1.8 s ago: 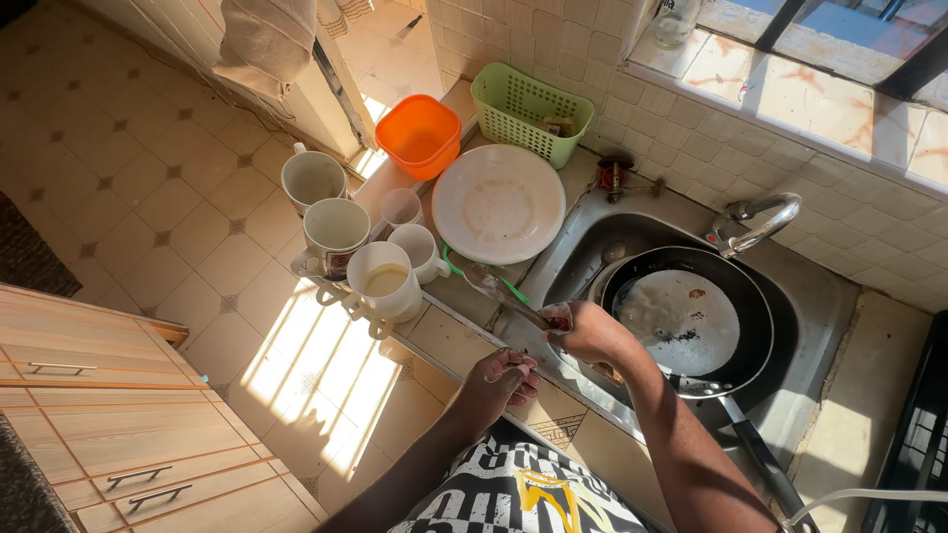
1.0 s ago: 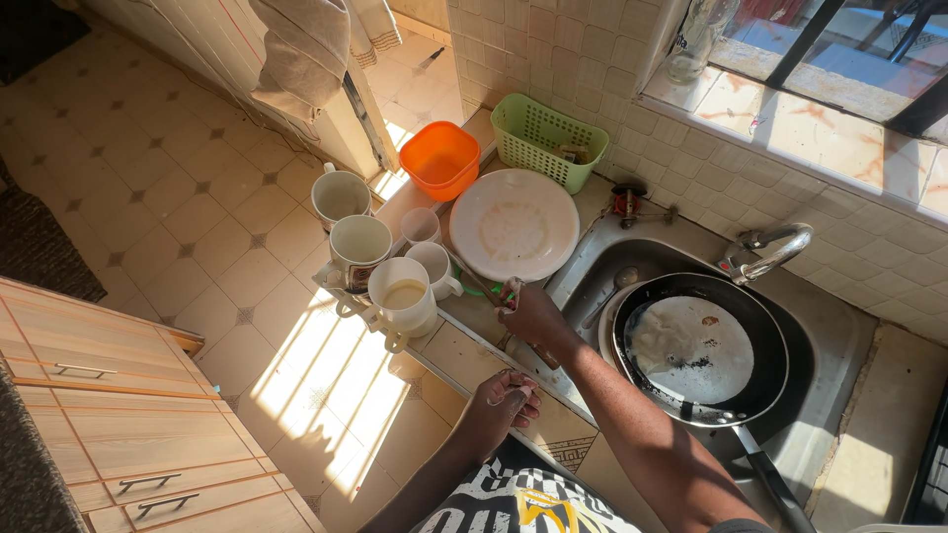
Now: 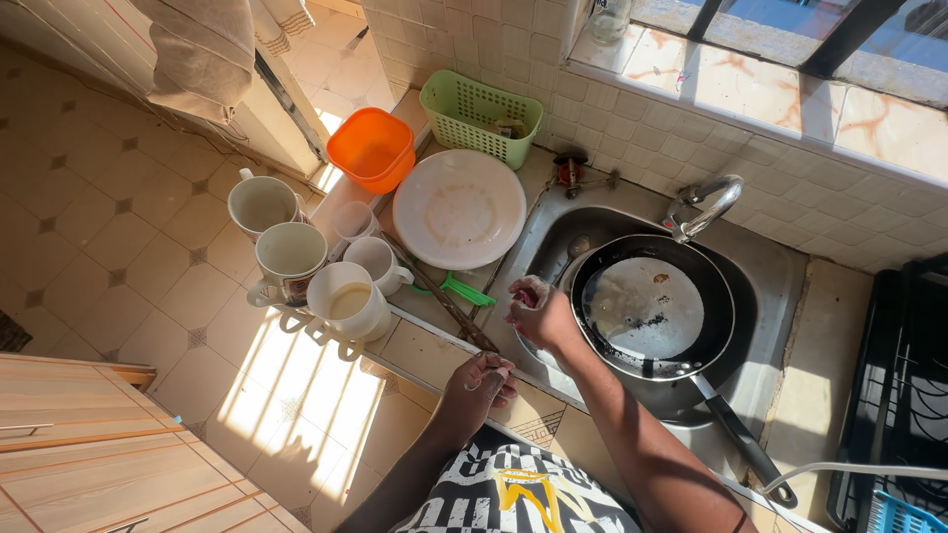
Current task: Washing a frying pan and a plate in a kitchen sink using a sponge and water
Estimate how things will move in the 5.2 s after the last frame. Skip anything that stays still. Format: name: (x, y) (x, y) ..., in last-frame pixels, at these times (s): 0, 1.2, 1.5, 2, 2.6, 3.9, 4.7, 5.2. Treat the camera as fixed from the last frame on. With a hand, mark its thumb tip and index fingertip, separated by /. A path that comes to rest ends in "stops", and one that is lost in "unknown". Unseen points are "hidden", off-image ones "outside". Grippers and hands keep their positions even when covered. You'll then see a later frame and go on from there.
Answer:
black frying pan: (652, 306) (653, 304) (655, 306) (651, 305) (649, 303) (657, 338) (662, 341) (681, 340)
pink dish scrubbing cloth: (526, 296) (765, 402) hidden hidden hidden (705, 452) (676, 465) (693, 465)
left hand: (500, 372)/(512, 371) (550, 356)/(557, 356) (550, 356)/(558, 358) (543, 358)/(551, 356) (538, 358)/(545, 356) (537, 359)/(546, 358) (537, 356)/(543, 353) (534, 355)/(540, 353)
right hand: (513, 302)/(510, 294) (733, 405)/(742, 428) (710, 395)/(732, 408) (693, 388)/(705, 391) (689, 384)/(707, 386) (681, 444)/(704, 462) (648, 449)/(656, 468) (662, 451)/(671, 475)

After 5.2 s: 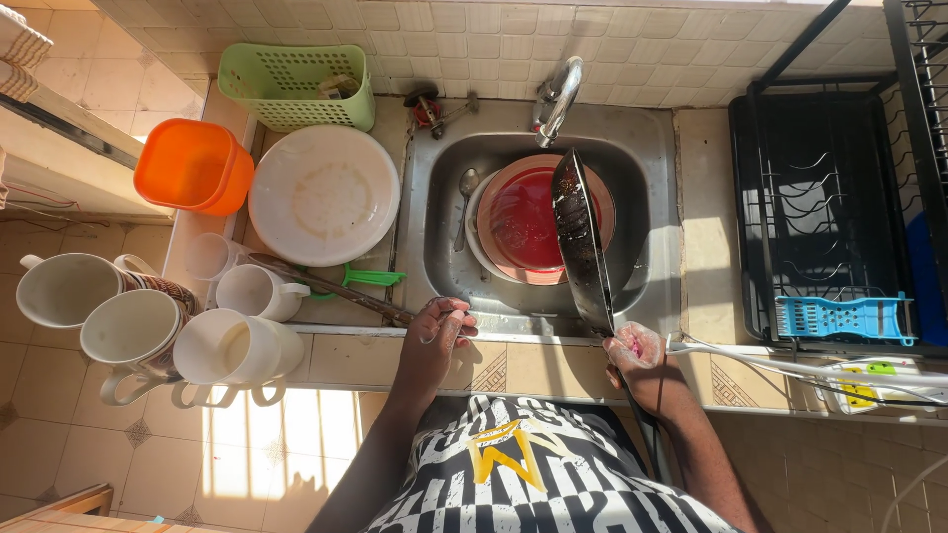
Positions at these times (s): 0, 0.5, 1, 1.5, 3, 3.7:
black frying pan: (582, 241) (562, 242) (548, 217) (531, 207) (488, 241) (311, 230)
pink dish scrubbing cloth: (634, 346) (621, 342) (593, 294) (561, 279) (607, 311) (562, 279)
left hand: (457, 313)/(463, 307) (450, 314)/(457, 308) (525, 342)/(526, 330) (580, 366)/(569, 328) (445, 391)/(455, 377) (342, 518)/(356, 462)
right hand: (605, 346)/(619, 364) (597, 338)/(613, 348) (573, 303)/(589, 305) (537, 282)/(562, 287) (583, 271)/(597, 282) (547, 239)/(553, 246)

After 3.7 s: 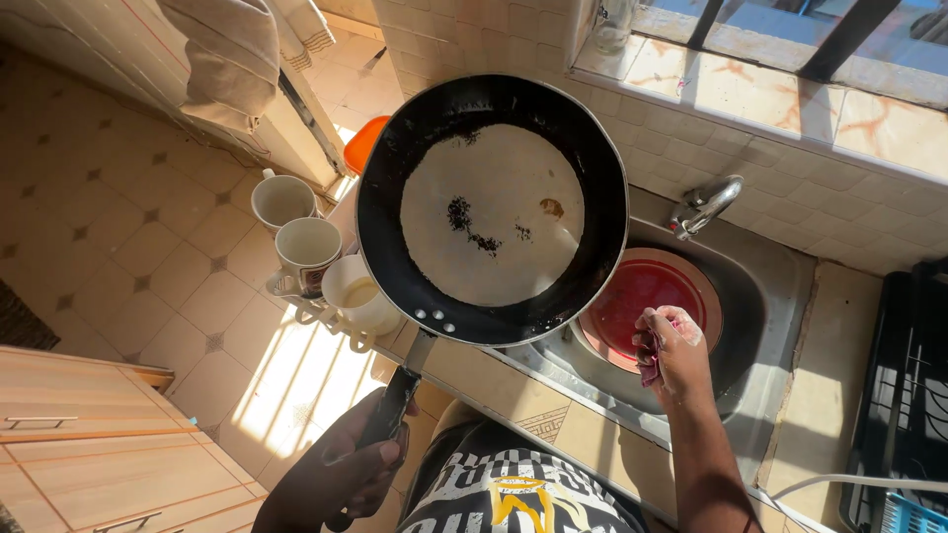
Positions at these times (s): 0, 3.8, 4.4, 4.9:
black frying pan: (492, 210) outside hidden hidden
pink dish scrubbing cloth: (649, 355) hidden (664, 323) (720, 320)
left hand: (396, 447)/(419, 414) outside (552, 364)/(558, 359) (598, 314)/(586, 301)
right hand: (647, 314)/(651, 322) (633, 312)/(634, 327) (669, 317)/(667, 294) (730, 304)/(722, 296)

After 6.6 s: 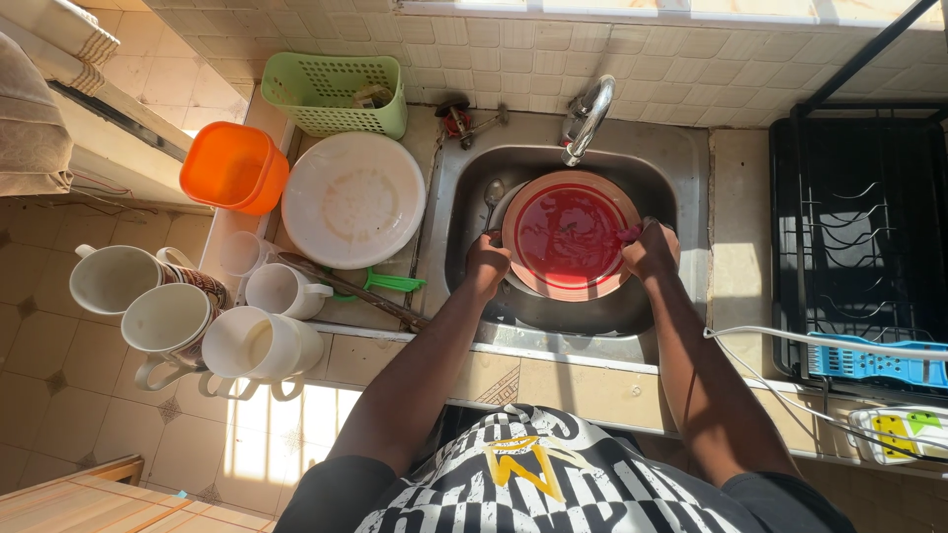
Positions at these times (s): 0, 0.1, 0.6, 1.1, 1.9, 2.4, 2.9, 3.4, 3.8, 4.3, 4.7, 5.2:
red plate with peach rim: (570, 235) (571, 236) (557, 220) (567, 218) (561, 226) (568, 257) (571, 257) (570, 255) (582, 265) (588, 264) (589, 265) (597, 269)
pink dish scrubbing cloth: (633, 234) (633, 234) (617, 225) (631, 218) (626, 226) (650, 211) (548, 251) (532, 288) (611, 209) (514, 262) (594, 306) (522, 233)
left hand: (506, 255)/(492, 237) (504, 254)/(490, 235) (495, 238)/(485, 223) (505, 229)/(492, 220) (512, 243)/(503, 225) (518, 292)/(520, 277) (523, 299)/(525, 284) (522, 297)/(525, 283) (531, 299)/(535, 283) (534, 299)/(537, 281) (529, 306)/(530, 291) (537, 308)/(540, 291)
right hand: (631, 242)/(635, 237) (632, 239)/(635, 236) (618, 235)/(625, 233) (634, 234)/(639, 229) (616, 241)/(625, 238) (636, 219)/(645, 204) (574, 264)/(569, 250) (537, 302)/(535, 294) (604, 229)/(603, 222) (516, 274)/(517, 267) (596, 318)/(594, 314) (526, 247)/(522, 242)

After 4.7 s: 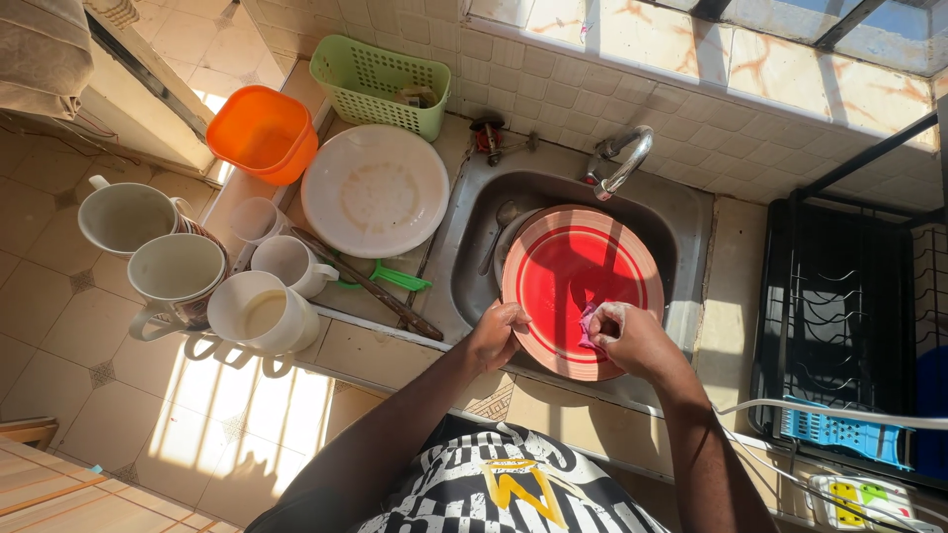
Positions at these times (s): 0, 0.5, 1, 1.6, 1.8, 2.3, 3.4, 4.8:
pink dish scrubbing cloth: (592, 329) (537, 247) (525, 254) (510, 264) (553, 234) (542, 251) (619, 290) (536, 242)
left hand: (518, 322)/(521, 308) (524, 326)/(528, 310) (531, 327)/(538, 306) (532, 328)/(538, 309) (532, 329)/(539, 310) (527, 328)/(534, 309) (508, 275)/(537, 274) (513, 278)/(542, 277)
right hand: (593, 340)/(591, 337) (538, 261)/(535, 255) (523, 256)/(528, 253) (513, 279)/(518, 273) (540, 252)/(546, 247) (538, 266)/(544, 262) (617, 297)/(620, 295) (532, 255)/(538, 254)

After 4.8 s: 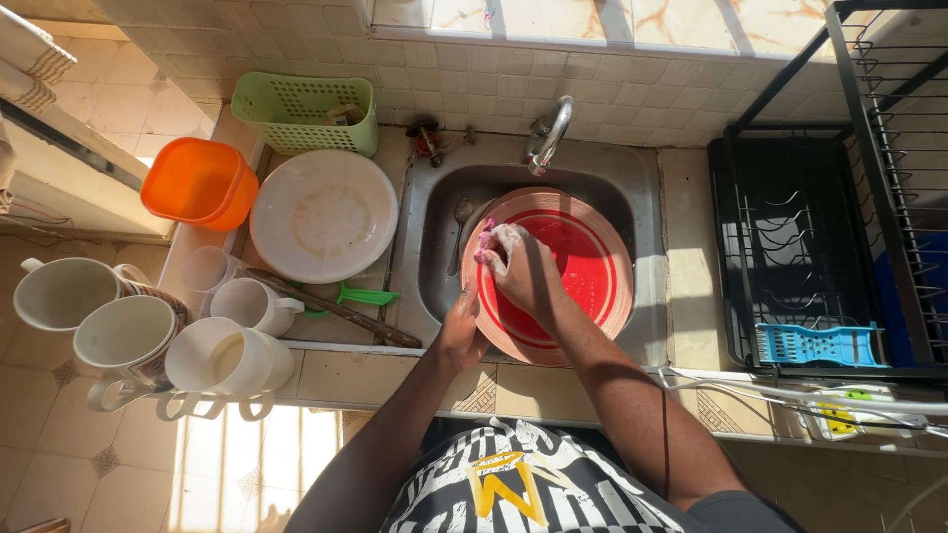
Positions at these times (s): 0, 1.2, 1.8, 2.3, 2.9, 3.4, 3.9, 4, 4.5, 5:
pink dish scrubbing cloth: (486, 241) (569, 212) (477, 310) (540, 347) (557, 213) (471, 284) (571, 306) (578, 281) (486, 299) (586, 231)
left hand: (473, 280)/(503, 274) (487, 279)/(512, 275) (450, 261)/(503, 293) (470, 283)/(499, 273) (479, 284)/(502, 276) (460, 271)/(505, 264) (462, 276)/(498, 268) (462, 275)/(496, 268) (453, 271)/(494, 266) (467, 271)/(503, 269)
right hand: (485, 255)/(490, 252) (567, 225)/(571, 223) (474, 322)/(476, 319) (541, 356)/(543, 355) (564, 228)/(558, 222) (474, 301)/(475, 297) (570, 315)/(571, 312) (577, 287)/(581, 285) (490, 313)/(493, 310) (588, 248)/(592, 242)

